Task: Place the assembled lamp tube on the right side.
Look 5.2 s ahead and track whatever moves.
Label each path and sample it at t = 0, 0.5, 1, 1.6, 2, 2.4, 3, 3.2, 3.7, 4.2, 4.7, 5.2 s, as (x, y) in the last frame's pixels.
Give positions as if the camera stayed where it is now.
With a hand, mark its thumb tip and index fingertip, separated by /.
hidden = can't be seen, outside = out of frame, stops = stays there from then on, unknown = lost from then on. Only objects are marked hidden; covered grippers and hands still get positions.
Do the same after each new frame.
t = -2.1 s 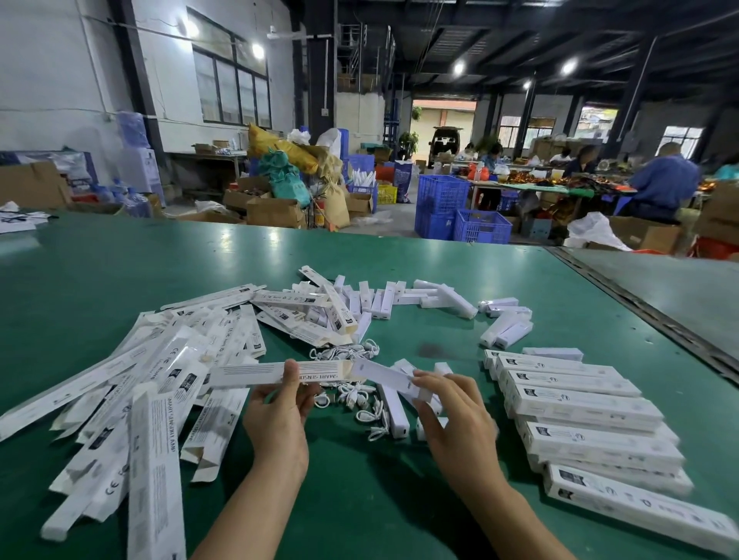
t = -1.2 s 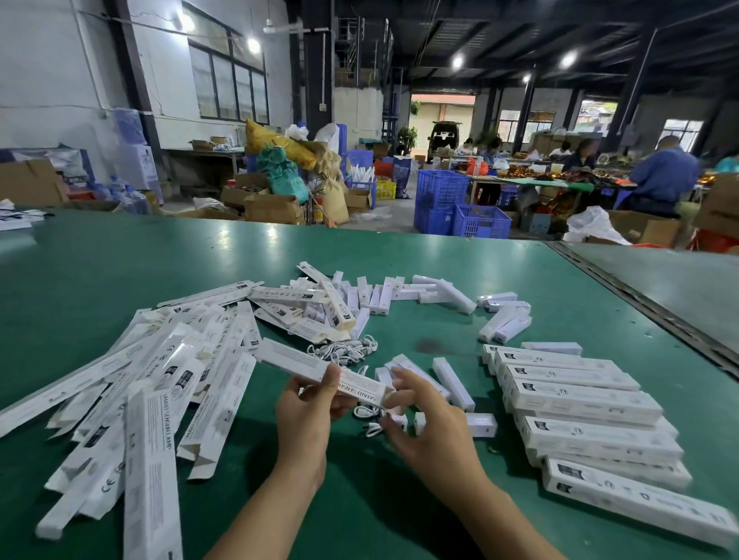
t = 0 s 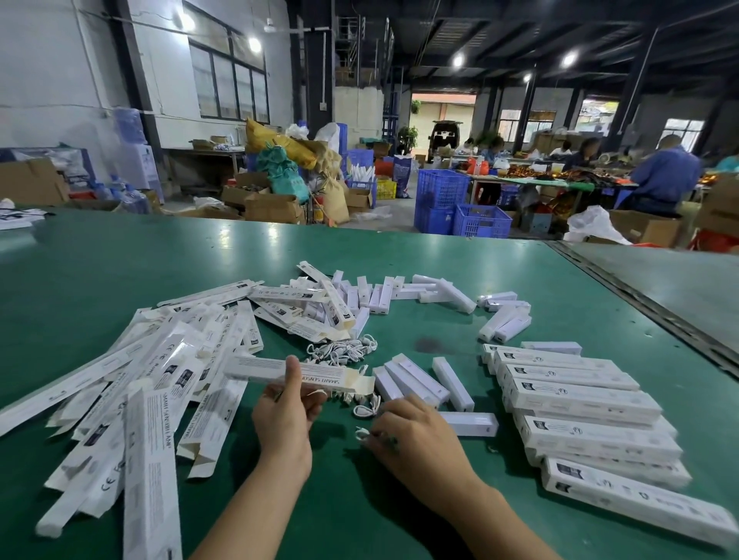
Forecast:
long white printed carton: (296, 374) (299, 374) (300, 374) (301, 375) (292, 369) (325, 370) (330, 372) (326, 371) (328, 373) (348, 380) (382, 358) (377, 368)
coiled white cable: (368, 435) (378, 440) (381, 443) (377, 442) (391, 406) (391, 406) (389, 414) (389, 412) hidden hidden hidden hidden
left hand: (296, 355)/(305, 372) (296, 356)/(305, 376) (297, 355)/(305, 377) (296, 356)/(304, 376) (295, 354)/(299, 375) (337, 365)/(331, 369) (348, 370)/(336, 369) (339, 365)/(331, 371) (337, 363)/(336, 380) (353, 372)/(347, 378) (402, 412)/(395, 359) (380, 390)/(380, 359)
right hand: (361, 442)/(371, 436) (376, 448)/(359, 421) (382, 450)/(360, 402) (370, 455)/(367, 410) (386, 420)/(400, 383) (386, 420)/(400, 381) (383, 416)/(404, 370) (391, 412)/(408, 368) (384, 412)/(386, 404) (386, 421)/(387, 416) (405, 405)/(417, 410) (393, 409)/(393, 406)

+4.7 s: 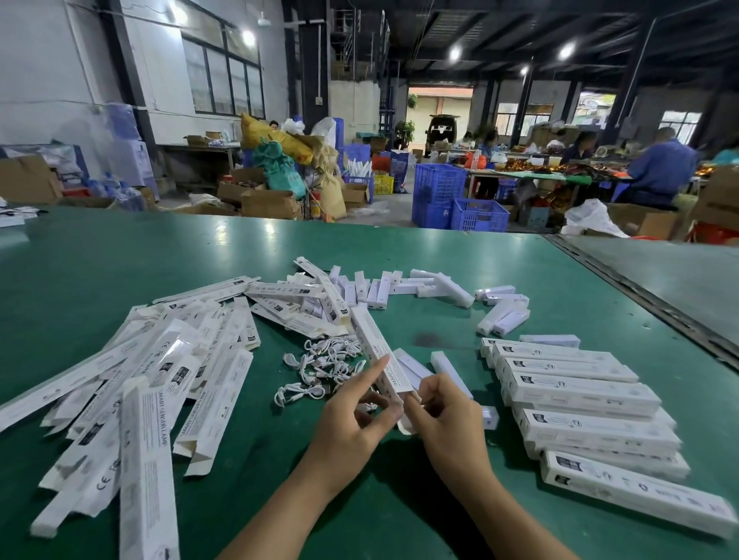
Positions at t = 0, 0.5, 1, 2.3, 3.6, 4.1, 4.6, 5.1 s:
long white printed carton: (380, 352) (375, 363) (372, 367) (377, 362) (556, 377) (564, 404) (587, 409) (598, 409)
left hand: (400, 406)/(393, 353) (378, 385)/(378, 354) (376, 379)/(380, 355) (390, 389)/(389, 363) (384, 398)/(389, 387) (381, 400)/(388, 394) (380, 401)/(387, 395) (322, 394)/(300, 364)
right hand: (403, 399)/(416, 404) (391, 404)/(392, 401) (385, 408)/(381, 385) (398, 393)/(395, 389) (486, 374)/(468, 379) (502, 384)/(470, 398) (505, 392)/(478, 401) (492, 380)/(461, 405)

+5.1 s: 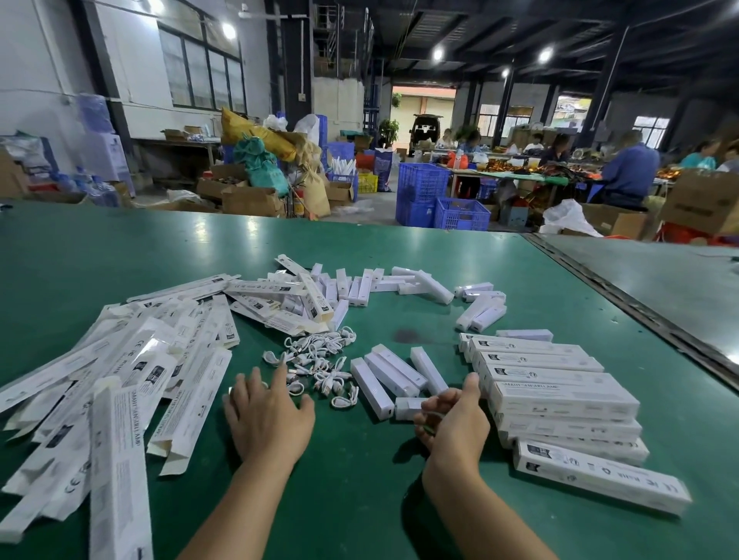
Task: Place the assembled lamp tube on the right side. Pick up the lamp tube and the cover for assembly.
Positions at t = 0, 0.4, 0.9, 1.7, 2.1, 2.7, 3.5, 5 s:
long white printed carton: (192, 408) (191, 412) (241, 387) (329, 347) (336, 356) (326, 406) (371, 353) (366, 357)
left hand: (302, 391)/(280, 361) (283, 385)/(258, 355) (269, 379)/(256, 367) (320, 372)/(306, 336) (331, 376)/(328, 353) (310, 356)/(327, 351) (389, 415)/(373, 353) (366, 378)/(370, 359)
right hand: (468, 373)/(438, 398) (411, 373)/(403, 409) (399, 377)/(395, 414) (364, 389)/(343, 384) (353, 392)/(341, 391) (338, 415)/(346, 396) (381, 382)/(396, 390) (370, 398)/(374, 389)

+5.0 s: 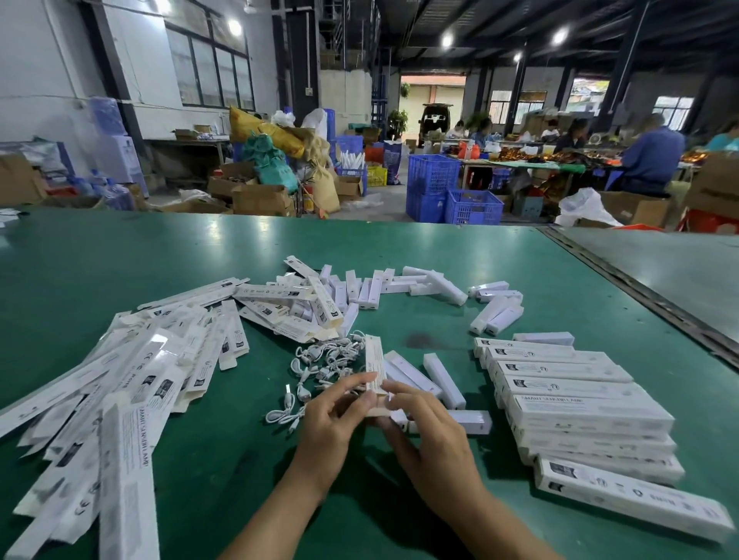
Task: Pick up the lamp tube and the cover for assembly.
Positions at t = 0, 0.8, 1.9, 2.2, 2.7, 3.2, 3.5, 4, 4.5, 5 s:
long white printed carton: (375, 375) (373, 367) (359, 375) (339, 379) (302, 371) (302, 370) (307, 368) (322, 375) (327, 379) (331, 380)
white lamp tube: (462, 421) (462, 421) (462, 421) (462, 421) (409, 429) (408, 412) (404, 421) (429, 394) (408, 394) hidden
left hand: (377, 393)/(381, 372) (374, 393)/(386, 375) (286, 354)/(330, 363) (355, 386)/(358, 381) (312, 365)/(319, 365) (315, 363)/(324, 363) (325, 366)/(335, 364) (346, 377)/(349, 376) (359, 380)/(359, 372) (359, 382)/(365, 376)
right hand: (380, 415)/(385, 405) (393, 410)/(389, 406) (398, 408)/(402, 384) (392, 429)/(390, 388) (408, 428)/(394, 404) (414, 421)/(412, 416) (406, 422)/(403, 419) (430, 395)/(457, 383) (413, 393)/(416, 395) (372, 430)/(370, 391)

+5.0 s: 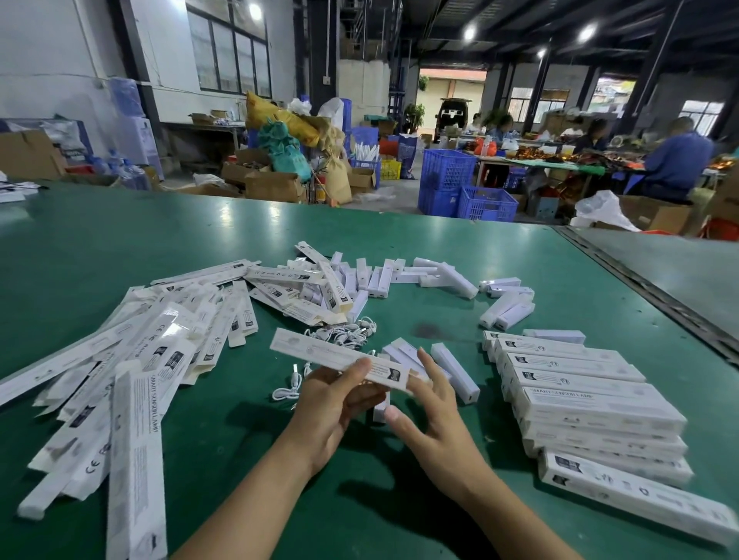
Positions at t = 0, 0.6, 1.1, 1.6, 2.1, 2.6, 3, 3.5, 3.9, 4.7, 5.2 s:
long white printed carton: (341, 360) (289, 349) (290, 348) (300, 349) (312, 352) (331, 356) (337, 359) (346, 359) (347, 355) (382, 354) (376, 362)
coiled white cable: hidden hidden (375, 425) (377, 433) (400, 400) (425, 389) (412, 382) (416, 389) hidden hidden hidden
left hand: (368, 363)/(374, 359) (316, 339)/(315, 342) (320, 341)/(316, 342) (325, 341)/(322, 341) (338, 349)/(338, 348) (354, 356)/(352, 353) (367, 362)/(364, 358) (376, 368)/(373, 361) (368, 363)/(372, 361) (411, 393)/(401, 347) (401, 387)/(390, 355)
right hand: (379, 410)/(379, 373) (356, 436)/(365, 401) (368, 441)/(361, 413) (375, 442)/(361, 415) (397, 412)/(407, 409) (418, 388)/(421, 386) (407, 392)/(414, 379) (414, 387)/(417, 381) (408, 399)/(415, 391) (413, 393)/(426, 402) (412, 390)/(406, 387)

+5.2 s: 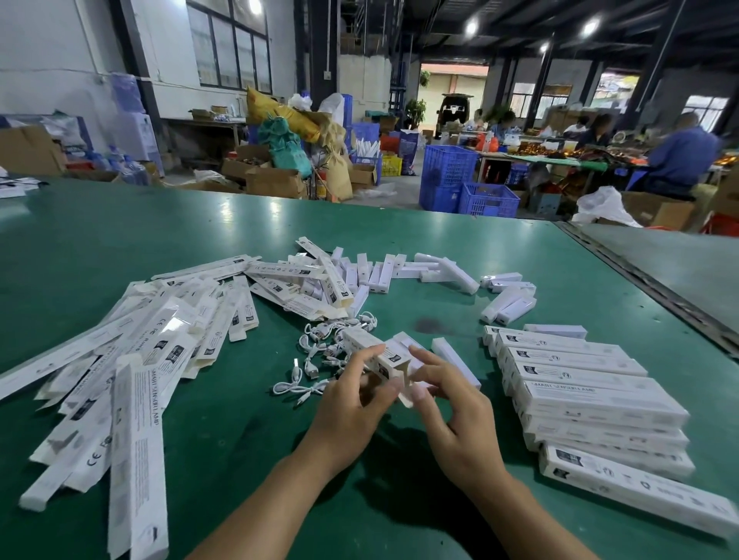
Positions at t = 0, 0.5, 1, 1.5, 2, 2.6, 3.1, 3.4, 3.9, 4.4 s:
long white printed carton: (376, 354) (377, 356) (377, 357) (387, 353) (406, 334) (533, 335) (554, 342) (562, 342) (574, 343) (577, 343)
left hand: (402, 380)/(391, 348) (391, 380)/(391, 358) (383, 369)/(393, 357) (405, 390)/(404, 370) (404, 380)/(412, 353) (413, 400)/(398, 348) (414, 402)/(399, 348) (415, 398)/(399, 349) (314, 365)/(291, 343) (321, 362)/(288, 339)
right hand: (413, 383)/(407, 380) (396, 397)/(399, 378) (409, 388)/(406, 381) (402, 392)/(411, 382) (401, 377)/(383, 407) (471, 340)/(455, 348) (470, 354)/(475, 337) (436, 361)/(451, 332) (451, 356)/(497, 327) (416, 377)/(432, 337)

